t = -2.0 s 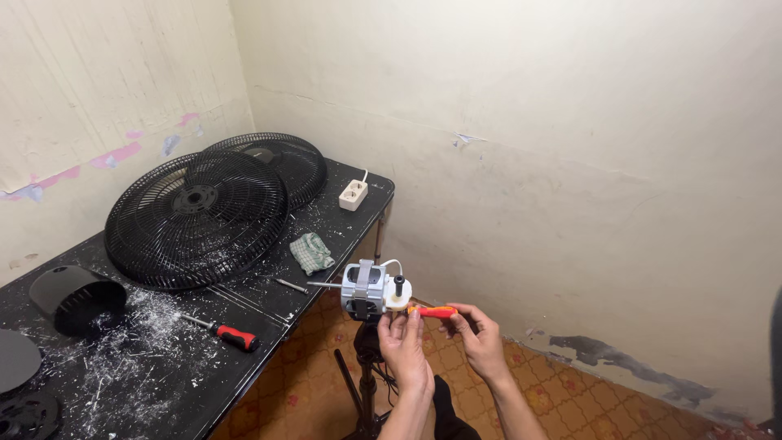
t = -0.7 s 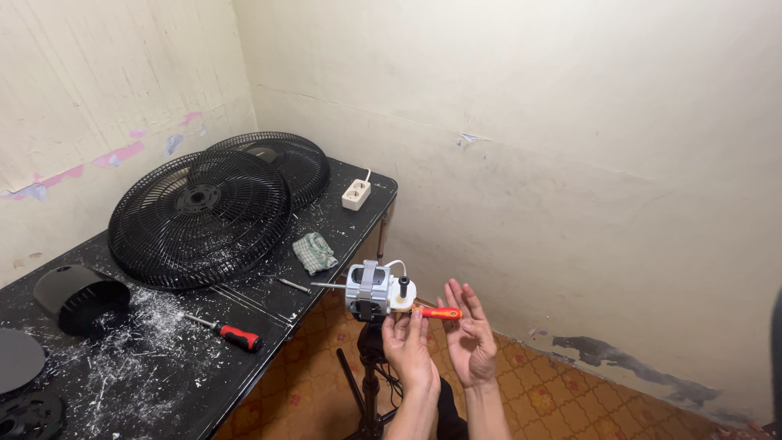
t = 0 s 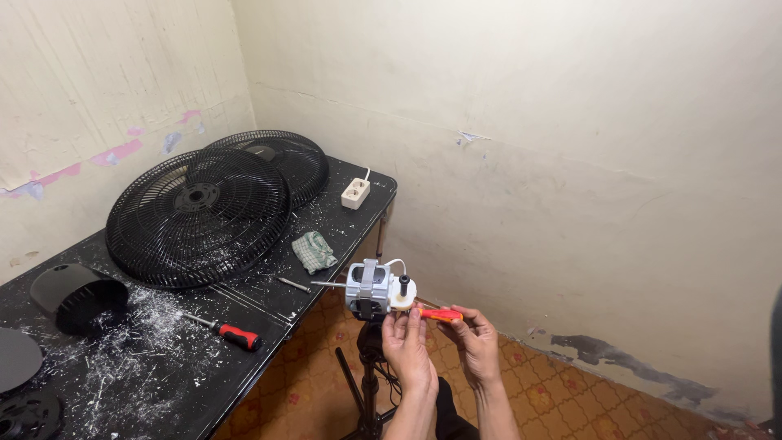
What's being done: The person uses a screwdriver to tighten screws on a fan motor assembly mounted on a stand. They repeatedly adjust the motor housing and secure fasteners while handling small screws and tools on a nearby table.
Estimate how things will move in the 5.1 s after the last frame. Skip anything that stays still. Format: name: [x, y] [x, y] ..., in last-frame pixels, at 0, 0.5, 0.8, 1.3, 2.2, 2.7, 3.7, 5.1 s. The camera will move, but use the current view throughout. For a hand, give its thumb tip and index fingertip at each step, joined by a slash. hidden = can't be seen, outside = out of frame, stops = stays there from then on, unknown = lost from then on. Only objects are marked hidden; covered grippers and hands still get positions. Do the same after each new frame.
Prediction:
small red and orange screwdriver: [433, 314] [425, 316] [421, 317] [414, 321] [415, 327] [457, 291] [440, 298] [437, 309]
fan motor on black stand: [374, 290] [373, 290] [372, 291] [372, 293] [377, 290] [393, 298] stops
left hand: [415, 313]/[401, 303] [414, 315]/[402, 305] [362, 329]/[353, 331] [351, 288]/[357, 274] [353, 289]/[324, 281] [407, 304]/[395, 260] [407, 306]/[394, 280] [404, 307]/[393, 283]
right hand: [457, 319]/[453, 308] [440, 330]/[433, 310] [444, 330]/[428, 308] [426, 329]/[421, 311] [419, 339]/[416, 321] [441, 294]/[438, 290] [433, 301]/[427, 293] [430, 313]/[424, 301]

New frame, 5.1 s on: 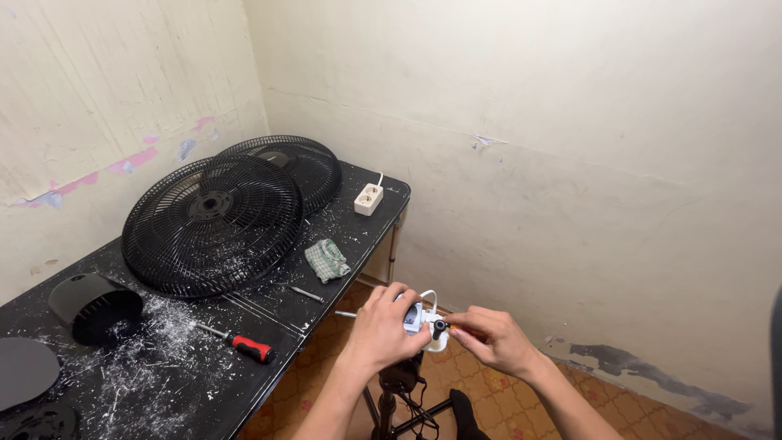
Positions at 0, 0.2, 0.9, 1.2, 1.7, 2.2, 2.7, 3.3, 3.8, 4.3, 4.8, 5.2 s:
small red and orange screwdriver: [461, 328] [459, 330] [454, 337] [455, 337] [457, 335] [459, 333] [454, 333] [451, 354] [449, 373] [407, 391] [239, 378] [229, 372]
left hand: [425, 326]/[414, 300] [423, 328]/[412, 300] [424, 336]/[416, 307] [424, 336]/[413, 307] [426, 333]/[421, 304] [426, 337]/[428, 302] [426, 335]/[426, 303] [425, 328]/[420, 290] [418, 341]/[403, 324] [409, 403]/[401, 381] [239, 372]/[206, 358] [229, 366]/[221, 356]
right hand: [454, 332]/[447, 320] [450, 339]/[446, 321] [450, 344]/[447, 329] [459, 348]/[451, 325] [472, 346]/[451, 321] [452, 337]/[446, 330] [466, 347]/[442, 329] [459, 333]/[448, 312] [454, 363]/[458, 350] [426, 381]/[432, 370] [415, 369]/[440, 337] [399, 370]/[405, 345]

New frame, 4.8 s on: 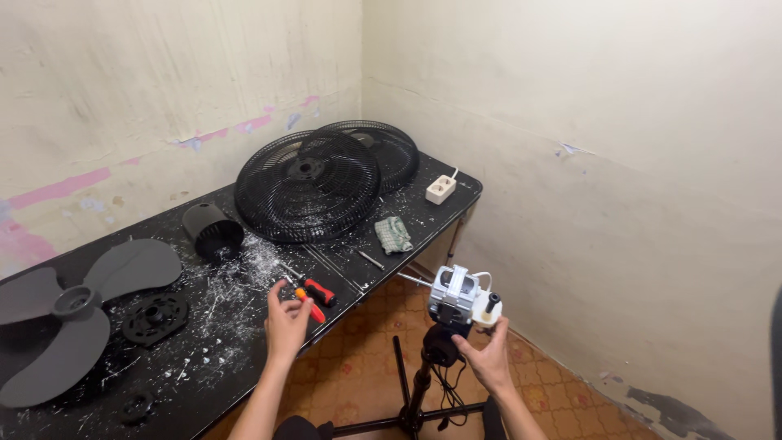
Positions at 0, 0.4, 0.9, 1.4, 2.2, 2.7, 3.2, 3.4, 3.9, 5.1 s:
fan motor on black stand: [458, 295] [462, 296] [468, 292] [465, 290] [467, 291] [463, 295] [512, 274] [539, 280] [549, 292] [554, 290]
left hand: [308, 300]/[285, 283] [298, 299]/[293, 289] [290, 303]/[290, 298] [233, 354]/[228, 341] [246, 334]/[242, 331] [405, 314]/[409, 315] [474, 295]/[479, 299] [501, 293]/[507, 300] [515, 299]/[519, 303] [515, 257]/[522, 262]
right hand: [455, 339]/[484, 317] [440, 337]/[449, 318] [443, 332]/[452, 317] [441, 329]/[451, 317] [450, 330]/[456, 315] [448, 325]/[456, 305] [486, 300]/[496, 296] [502, 298]/[520, 295] [508, 305]/[531, 300] [506, 305]/[540, 302]

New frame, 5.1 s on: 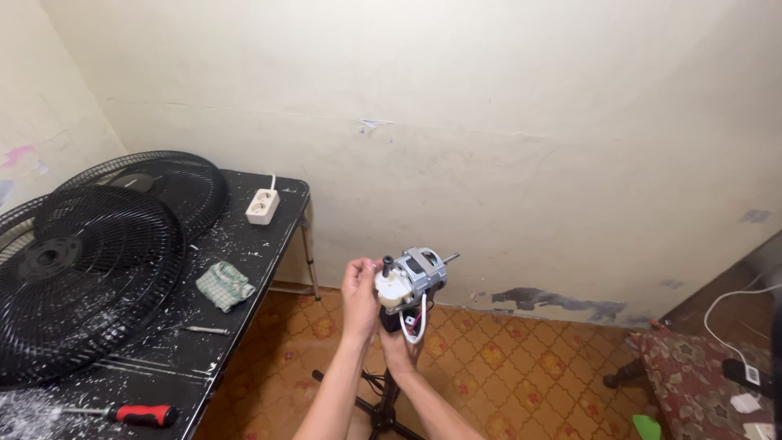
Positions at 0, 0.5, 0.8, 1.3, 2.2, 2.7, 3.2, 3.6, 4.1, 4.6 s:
fan motor on black stand: [413, 275] [394, 288] [397, 280] [399, 289] [390, 279] stops
left hand: [365, 262]/[373, 262] [345, 282]/[347, 275] [321, 299]/[324, 289] [375, 338]/[371, 336] [381, 323]/[381, 320] [387, 319]/[386, 315] [386, 322]/[389, 319] stops
right hand: [377, 312]/[405, 292] [372, 359]/[394, 316] [437, 334]/[436, 312] [409, 296]/[410, 273] [382, 292]/[384, 261] stops

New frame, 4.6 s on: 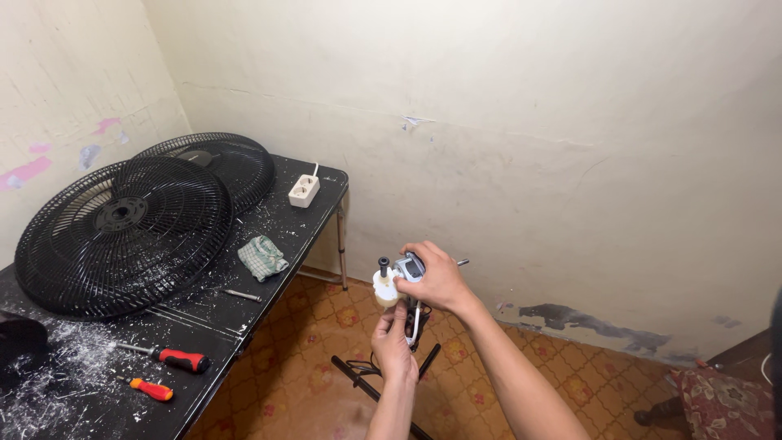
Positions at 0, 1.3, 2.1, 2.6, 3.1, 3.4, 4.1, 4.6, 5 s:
left hand: [399, 304]/[405, 310] [395, 311]/[402, 314] [396, 296]/[397, 297] [400, 294]/[401, 297] [396, 299]/[398, 296] [396, 293]/[399, 299] [389, 299]/[393, 299] [393, 298]/[395, 299] [376, 302]/[389, 299]
right hand: [397, 281]/[404, 251] [398, 284]/[409, 252] [408, 306]/[417, 254] [446, 305]/[446, 288] [428, 305]/[443, 281] [423, 309]/[437, 283] [420, 311]/[435, 284] [403, 312]/[449, 276] [394, 299]/[446, 265]

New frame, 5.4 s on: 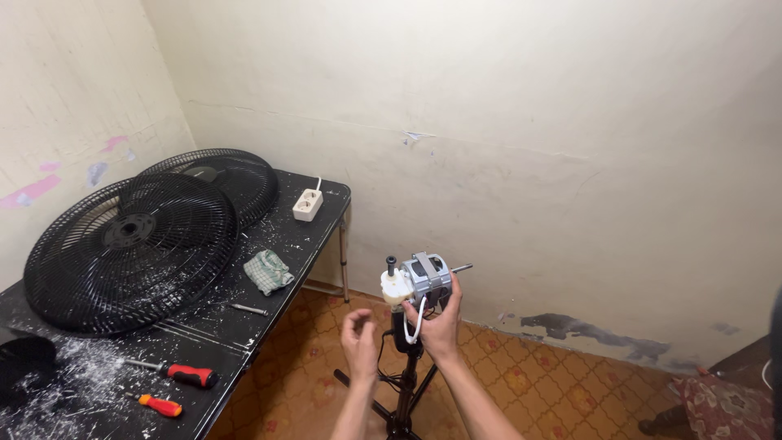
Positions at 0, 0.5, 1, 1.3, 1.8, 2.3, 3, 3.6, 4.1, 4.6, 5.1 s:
small red and orange screwdriver: [155, 403] [155, 403] [155, 403] [155, 403] [155, 403] [157, 413] [178, 411] [365, 415] [359, 410] [357, 404] [357, 400]
fan motor on black stand: [422, 275] [413, 284] [382, 273] [358, 296] [333, 304] [329, 308] stops
left hand: [375, 320]/[371, 308] [410, 342]/[406, 314] [397, 328]/[367, 319] [377, 339]/[343, 341] [350, 368]/[291, 325] [154, 403]/[135, 408] [156, 402]/[165, 391] [362, 405]/[352, 387] [354, 393]/[357, 356] [344, 382]/[352, 351] [344, 377]/[348, 343]
right hand: [404, 304]/[451, 270] [396, 313]/[439, 278] [394, 308]/[401, 249] [376, 327]/[368, 266] [352, 335]/[348, 278] [350, 339]/[346, 282] [350, 347]/[347, 286] [350, 345]/[347, 291] [351, 345]/[345, 293] [350, 342]/[345, 290] [380, 315]/[381, 288]

